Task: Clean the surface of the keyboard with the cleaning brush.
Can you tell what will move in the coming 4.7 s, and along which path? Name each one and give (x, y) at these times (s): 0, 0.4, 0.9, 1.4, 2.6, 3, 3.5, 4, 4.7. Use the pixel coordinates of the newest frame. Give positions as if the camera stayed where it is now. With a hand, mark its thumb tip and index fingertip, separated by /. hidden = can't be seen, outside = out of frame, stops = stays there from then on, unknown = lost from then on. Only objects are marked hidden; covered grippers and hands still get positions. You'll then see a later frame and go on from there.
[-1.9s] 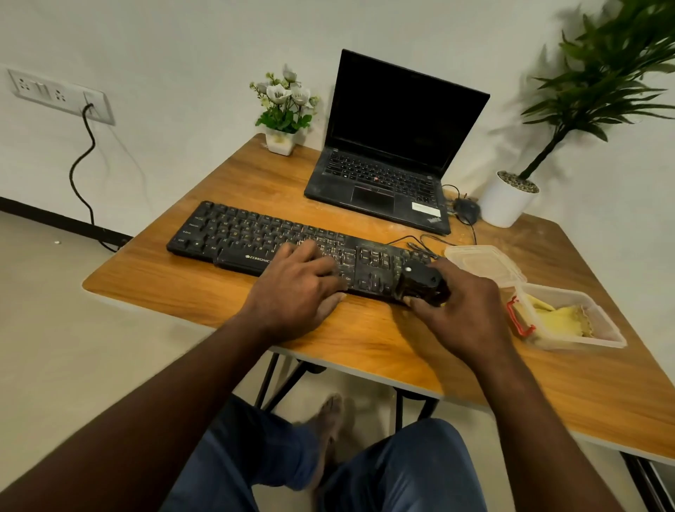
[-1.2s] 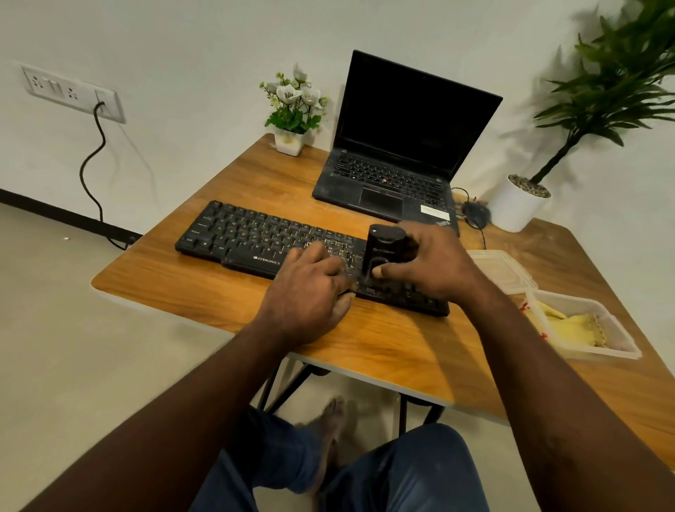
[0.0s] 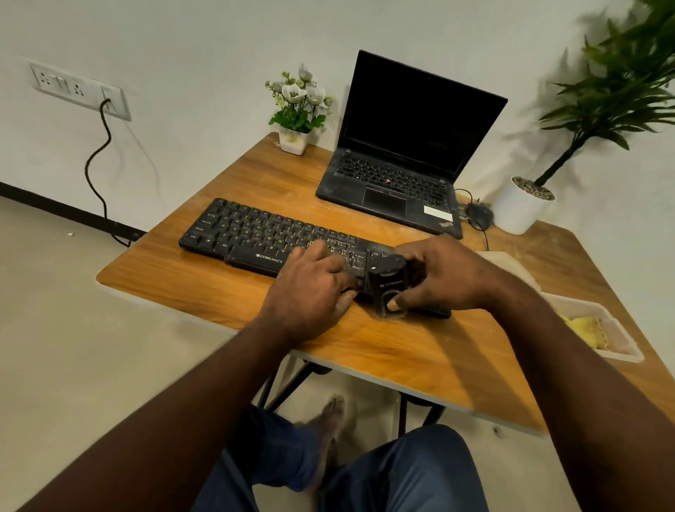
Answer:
black cleaning brush: (387, 282) (407, 263) (413, 253) (384, 245) (383, 235) (399, 244) (410, 244) (409, 231) (407, 253)
right hand: (395, 303)/(384, 275) (404, 285)/(402, 259) (407, 273)/(409, 246) (379, 263)/(383, 237) (376, 250)/(382, 227) (393, 265)/(396, 238) (402, 262)/(407, 236) (400, 248)/(409, 223) (405, 269)/(409, 244)

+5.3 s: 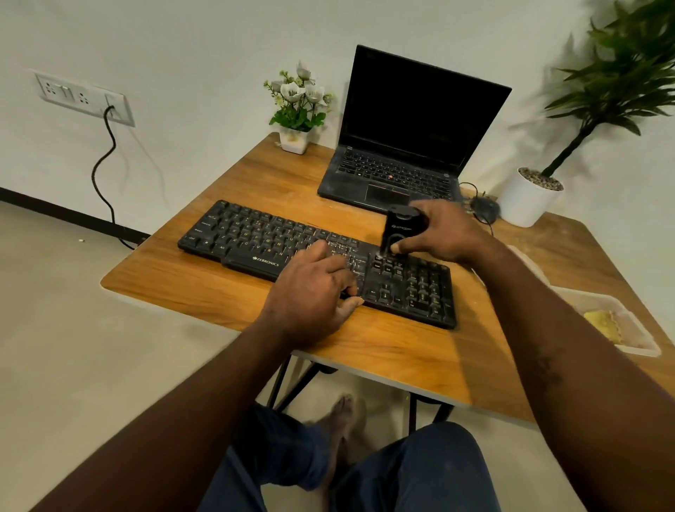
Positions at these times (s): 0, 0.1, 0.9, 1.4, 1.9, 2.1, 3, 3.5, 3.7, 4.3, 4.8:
black cleaning brush: (402, 229) (430, 234) (417, 258) (405, 242) (391, 243) (395, 240) (396, 240) (243, 197) (300, 209) (321, 218) (398, 241)
left hand: (363, 300)/(352, 286) (363, 300)/(352, 285) (364, 302)/(352, 288) (364, 299)/(353, 286) (364, 299)/(353, 287) (365, 300)/(354, 287) (281, 256)/(252, 215) (281, 274)/(235, 206) (279, 277)/(228, 203) (292, 282)/(238, 205) (305, 285)/(272, 221)
right hand: (396, 250)/(398, 223) (425, 256)/(428, 230) (416, 279)/(415, 254) (401, 262)/(401, 236) (389, 262)/(389, 237) (389, 259)/(391, 235) (384, 254)/(398, 230) (234, 214)/(247, 188) (295, 230)/(300, 200) (312, 237)/(323, 210) (391, 258)/(397, 230)

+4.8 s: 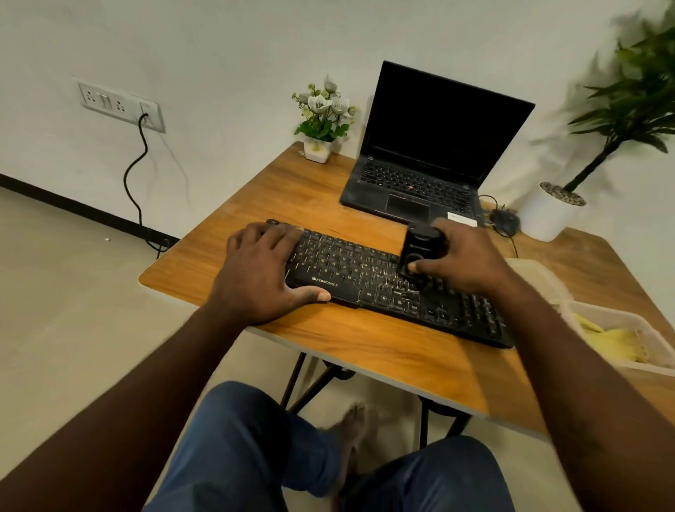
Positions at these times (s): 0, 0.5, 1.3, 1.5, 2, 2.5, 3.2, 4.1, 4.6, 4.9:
black cleaning brush: (421, 250) (427, 253) (440, 259) (364, 252) (423, 266) (436, 277) (445, 300) (462, 310) (441, 285) (416, 290)
left hand: (330, 289)/(299, 227) (339, 289)/(315, 244) (337, 289)/(313, 245) (337, 291)/(313, 246) (338, 291)/(313, 246) (336, 291)/(312, 244) (338, 293)/(312, 247) (336, 291)/(312, 245) (365, 302)/(349, 261) (366, 301)/(349, 264)
right hand: (413, 266)/(420, 239) (422, 274)/(425, 243) (431, 279)/(438, 248) (355, 270)/(366, 245) (412, 283)/(423, 250) (423, 297)/(431, 264) (432, 320)/(445, 288) (447, 325)/(463, 289) (430, 301)/(441, 268) (414, 309)/(413, 277)

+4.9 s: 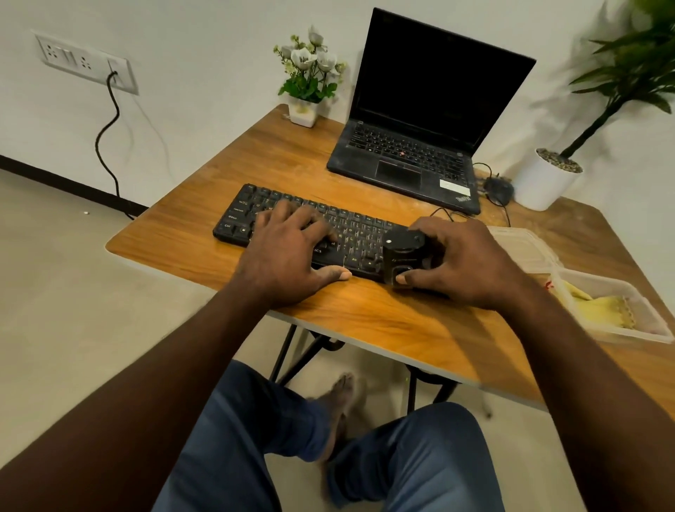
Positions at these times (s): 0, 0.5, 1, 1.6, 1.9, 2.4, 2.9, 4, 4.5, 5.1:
black cleaning brush: (404, 257) (414, 254) (429, 240) (415, 234) (399, 226) (401, 212) (404, 221) (385, 209) (392, 211) (395, 197)
right hand: (402, 276)/(400, 243) (413, 276)/(409, 244) (428, 259)/(426, 231) (416, 255)/(415, 228) (400, 244)/(397, 217) (399, 232)/(401, 206) (407, 240)/(404, 215) (386, 228)/(384, 202) (393, 231)/(393, 206) (391, 217)/(396, 194)

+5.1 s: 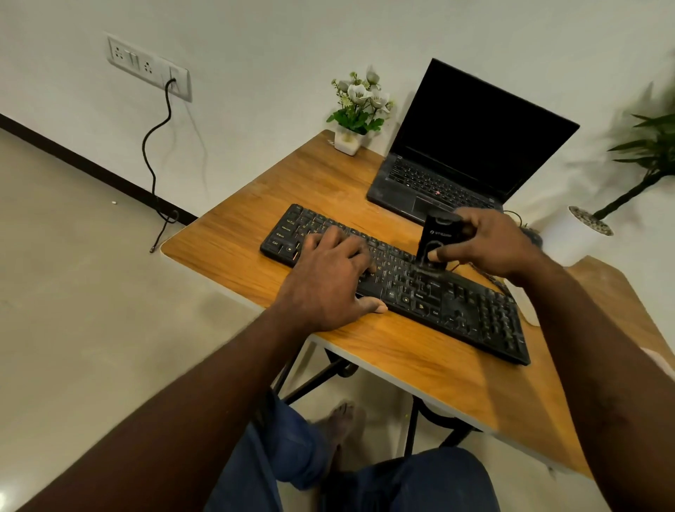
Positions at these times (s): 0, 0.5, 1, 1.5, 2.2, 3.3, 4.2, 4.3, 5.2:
black cleaning brush: (440, 239) (431, 264) (422, 247) (424, 250) (414, 250) (401, 249) (422, 235) (408, 222) (399, 262)
left hand: (392, 302)/(376, 258) (391, 302)/(374, 259) (390, 302)/(374, 258) (390, 302)/(374, 258) (390, 303)/(374, 258) (364, 289)/(347, 248) (355, 288)/(339, 245) stops
right hand: (434, 258)/(442, 236) (427, 284)/(428, 258) (418, 266)/(423, 241) (421, 272)/(425, 246) (410, 270)/(413, 245) (400, 268)/(401, 243) (414, 257)/(423, 232) (402, 242)/(409, 218) (396, 283)/(397, 256)

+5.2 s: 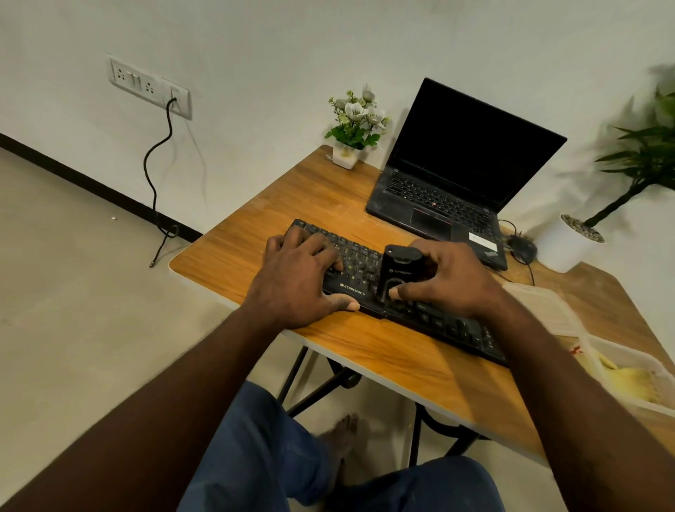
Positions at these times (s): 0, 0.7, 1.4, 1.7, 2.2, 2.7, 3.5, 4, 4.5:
black cleaning brush: (401, 272) (395, 226) (374, 243) (367, 250) (367, 234) (346, 244) (352, 241) (421, 268) (464, 345)
left hand: (361, 301)/(340, 262) (361, 301)/(338, 259) (362, 302)/(336, 260) (362, 301)/(334, 260) (358, 300)/(330, 254) (354, 298)/(320, 230) (353, 297)/(308, 207) (350, 295)/(305, 209) (358, 333)/(350, 327)
right hand: (398, 293)/(399, 267) (386, 244)/(394, 224) (371, 264)/(375, 242) (366, 269)/(367, 244) (359, 251)/(368, 230) (346, 261)/(345, 238) (351, 260)/(354, 238) (412, 291)/(420, 262) (445, 356)/(469, 333)

